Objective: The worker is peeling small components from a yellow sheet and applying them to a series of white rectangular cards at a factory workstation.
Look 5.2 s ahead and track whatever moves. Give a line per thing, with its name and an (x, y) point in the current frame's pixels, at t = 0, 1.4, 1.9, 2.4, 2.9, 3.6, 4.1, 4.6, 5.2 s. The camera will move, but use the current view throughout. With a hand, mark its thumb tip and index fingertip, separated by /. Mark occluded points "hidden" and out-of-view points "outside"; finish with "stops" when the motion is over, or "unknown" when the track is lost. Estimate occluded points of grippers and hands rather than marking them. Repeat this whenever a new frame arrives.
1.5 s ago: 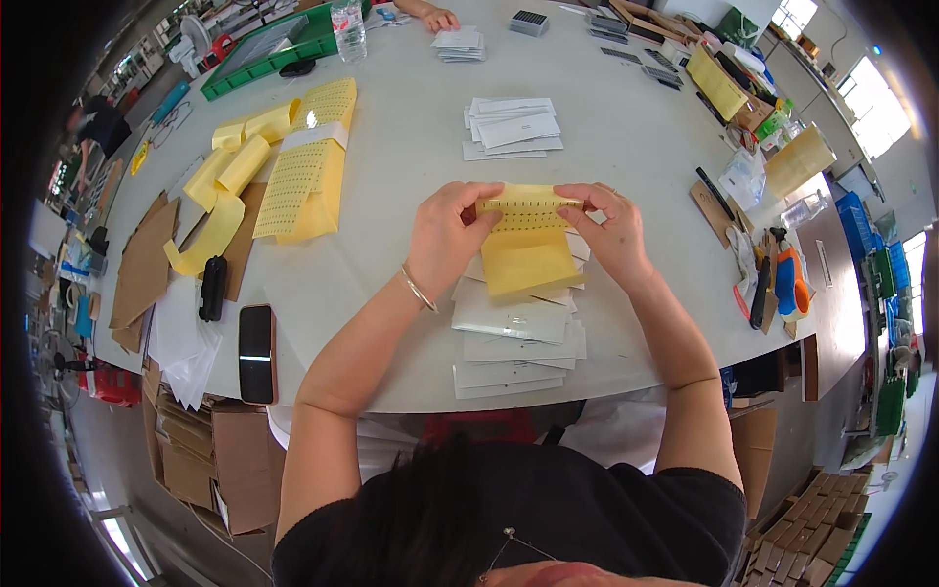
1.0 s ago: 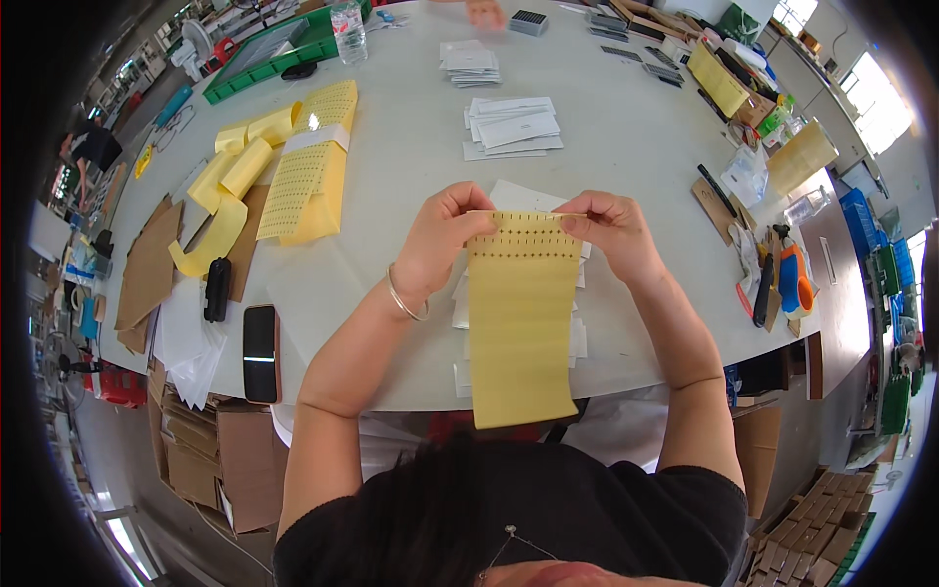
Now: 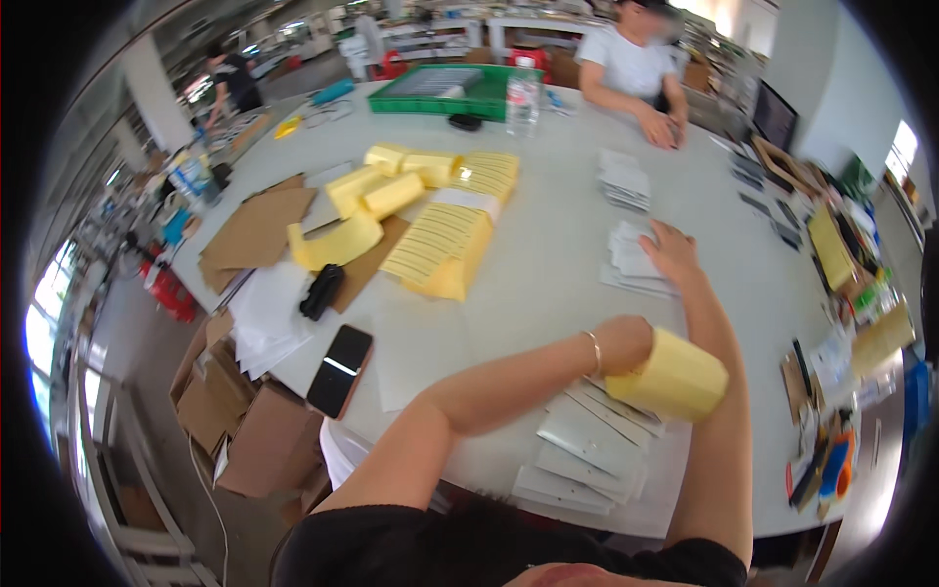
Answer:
yellow sticker sheet: (668, 374) (639, 445) (612, 418) (601, 439) (571, 469) (610, 440) (606, 438) (605, 435) (608, 427)
stack of white cards: (640, 260) (645, 295) (653, 293) stops
white rectangular card: hidden hidden (657, 323) (657, 323) (645, 327) (654, 355) (654, 355) hidden hidden
white rectangular card: hidden hidden hidden hidden hidden (648, 320) (648, 320) (646, 306) (649, 348)
left hand: (651, 365)/(650, 356) (650, 408)/(654, 398) (643, 355)/(628, 354) (638, 365)/(623, 369) (636, 408)/(619, 405) (641, 372)/(627, 373) (638, 364)/(623, 364) stops
right hand: (645, 243)/(658, 226) (660, 303)/(667, 287) (675, 353)/(673, 341) (676, 344)/(678, 341) (658, 335)/(660, 311) (672, 364)/(665, 358) (668, 330)/(670, 327) (660, 327)/(660, 300) (662, 358)/(657, 353)

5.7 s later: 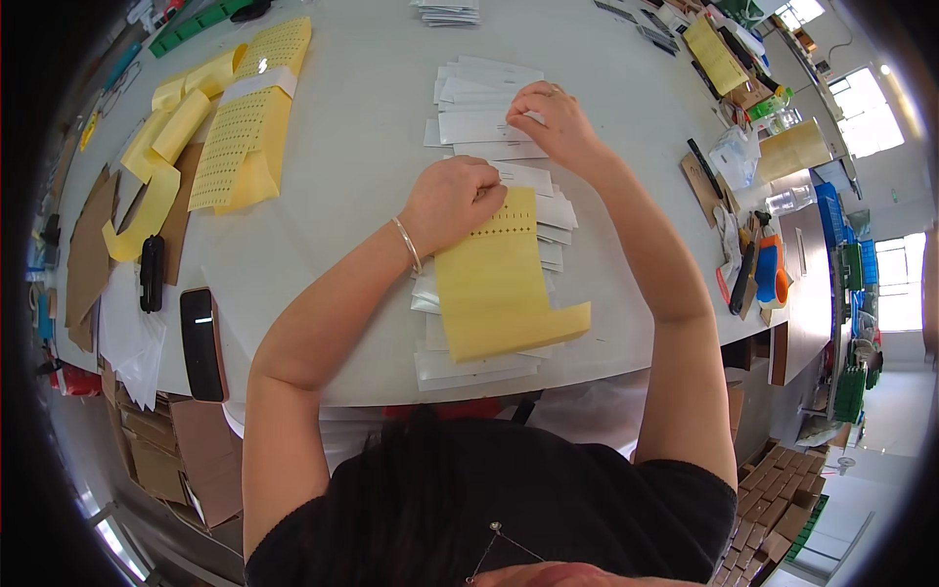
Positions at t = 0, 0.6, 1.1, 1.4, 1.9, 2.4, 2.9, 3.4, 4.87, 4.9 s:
white rectangular card: (490, 126) (498, 129) (502, 168) hidden hidden hidden hidden hidden hidden hidden
white rectangular card: hidden hidden (495, 117) (495, 117) (495, 117) (497, 117) (515, 172) hidden hidden hidden
right hand: (516, 121)/(515, 120) (514, 125)/(509, 114) (522, 182)/(516, 179) (518, 189)/(521, 188) (506, 116)/(507, 99) (520, 132)/(515, 101) (525, 178)/(519, 155) (519, 187)/(520, 186) (524, 173)/(517, 167) (520, 178)/(514, 173)

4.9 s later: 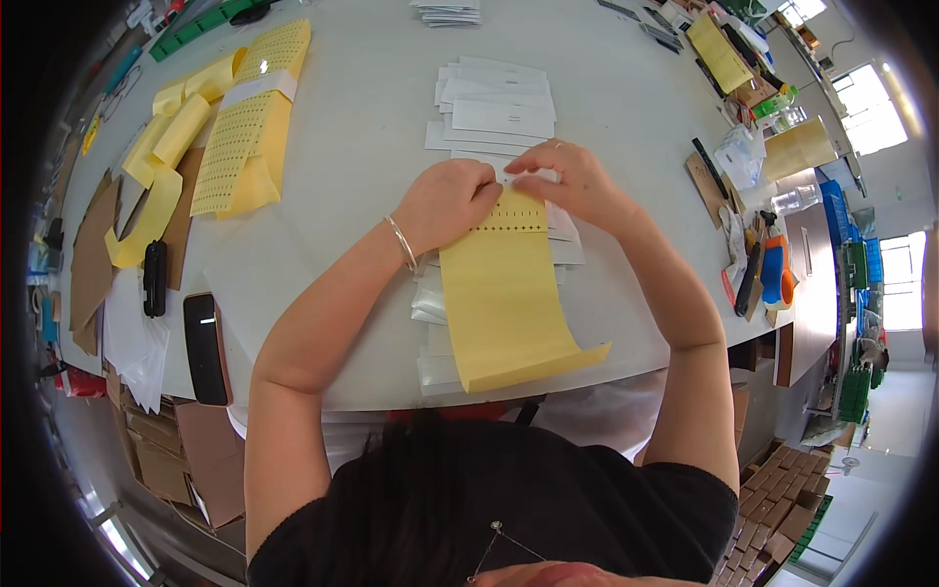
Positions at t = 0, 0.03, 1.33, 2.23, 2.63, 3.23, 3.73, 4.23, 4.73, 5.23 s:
yellow sticker sheet: (503, 291) (503, 291) (508, 287) (538, 220) (525, 213) (532, 351) (537, 300) (534, 277) (534, 258) (536, 314)
white rectangular card: hidden hidden hidden (500, 111) (499, 108) (493, 174) (504, 164) hidden hidden hidden
left hand: (492, 186)/(477, 196) (490, 185)/(478, 196) (489, 189)/(480, 194) (484, 183)/(481, 189) (499, 207)/(505, 193) (546, 267)/(534, 251) (517, 205)/(509, 209) (500, 180)/(491, 190) (491, 169)/(486, 181) (528, 225)/(519, 226)
right hand: (526, 176)/(518, 170) (522, 181)/(516, 175) (529, 122)/(522, 100) (513, 184)/(512, 176) (517, 111)/(521, 103) (524, 186)/(520, 161) (535, 201)/(535, 194) (515, 131)/(511, 129) (517, 127)/(517, 123) (508, 107)/(509, 78)

